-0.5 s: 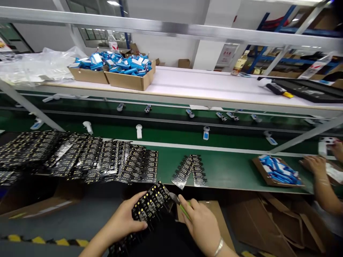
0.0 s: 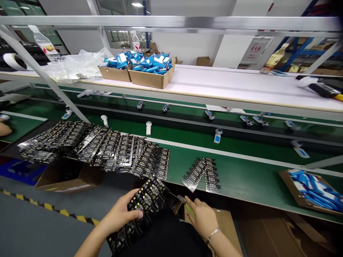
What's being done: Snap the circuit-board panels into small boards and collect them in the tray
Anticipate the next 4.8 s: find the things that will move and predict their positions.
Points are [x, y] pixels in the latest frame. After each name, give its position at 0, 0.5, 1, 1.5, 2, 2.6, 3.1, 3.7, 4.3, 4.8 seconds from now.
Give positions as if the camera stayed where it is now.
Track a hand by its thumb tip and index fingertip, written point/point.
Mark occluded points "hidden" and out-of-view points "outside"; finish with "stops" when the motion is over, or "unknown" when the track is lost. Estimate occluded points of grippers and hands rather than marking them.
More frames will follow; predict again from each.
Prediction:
black circuit-board panel: [139, 212] [134, 187] [138, 193] [136, 195] [142, 176] [163, 162] stops
black circuit-board panel: [194, 174] [194, 174] [194, 174] [194, 174] [194, 174] [194, 174] [186, 171] [158, 208] [149, 206] [123, 174]
green-handled cutting pliers: [185, 204] [173, 190] [178, 188] [176, 192] [182, 202] [199, 228] [208, 214] [194, 193] [190, 196] [181, 192]
left hand: [141, 213]/[143, 193] [139, 188]/[144, 210] [147, 193]/[153, 217] [147, 190]/[155, 209] [151, 180]/[150, 179] [189, 172]/[184, 163] [184, 179]/[184, 166] [138, 222]/[151, 189] [132, 219]/[141, 188] [129, 178]/[127, 177]
right hand: [192, 212]/[186, 198] [171, 195]/[171, 180] [176, 193]/[177, 178] [175, 196]/[177, 181] [185, 207]/[182, 194] [204, 239]/[198, 222] [209, 214]/[208, 201] [193, 199]/[190, 182] [192, 202]/[186, 187] [181, 197]/[180, 185]

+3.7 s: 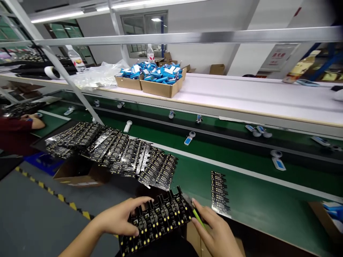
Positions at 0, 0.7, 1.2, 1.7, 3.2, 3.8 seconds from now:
black circuit-board panel: [155, 221] [147, 217] [125, 178] [139, 189] [175, 165] [180, 166]
black circuit-board panel: [220, 193] [220, 193] [220, 193] [220, 193] [220, 193] [211, 190]
green-handled cutting pliers: [195, 212] [191, 215] [181, 207] [177, 191] [219, 236] hidden
left hand: [133, 234]/[150, 200] [128, 229]/[141, 196] [130, 185]/[128, 183] [150, 198]/[147, 198] [186, 177]/[184, 174] [213, 196]/[207, 180]
right hand: [194, 218]/[192, 198] [192, 221]/[188, 203] [181, 213]/[181, 199] [175, 198]/[177, 184] [262, 220]/[263, 212] outside

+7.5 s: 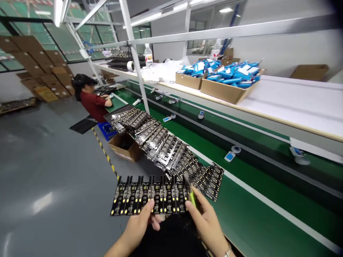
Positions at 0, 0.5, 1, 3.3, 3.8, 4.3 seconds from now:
green-handled cutting pliers: [191, 194] [193, 198] [191, 200] [268, 102] [286, 110] [286, 110]
cardboard tray of blue batteries: [230, 84] [230, 84] [230, 84] [230, 84] [230, 84] [220, 82]
right hand: [189, 200]/[188, 186] [193, 204]/[193, 188] [190, 205]/[191, 190] [267, 98]/[275, 100] [250, 100]/[256, 90] [232, 93]/[235, 96]

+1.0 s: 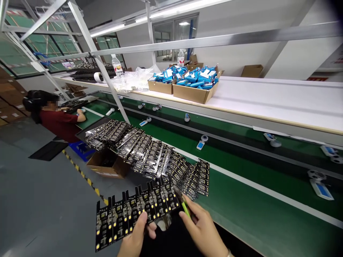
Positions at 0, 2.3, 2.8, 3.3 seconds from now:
green-handled cutting pliers: [183, 204] [229, 98] [242, 103] [242, 103]
right hand: [182, 211]/[181, 195] [226, 96]/[233, 96] [214, 100]/[217, 90] [200, 95]/[202, 97]

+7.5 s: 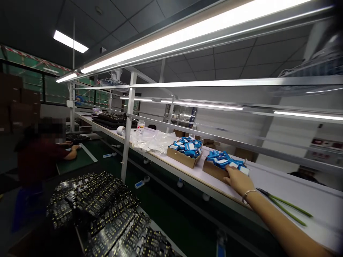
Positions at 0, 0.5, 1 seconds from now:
cardboard tray of blue batteries: [225, 168] outside hidden
right hand: [226, 176]/[225, 172] outside unknown

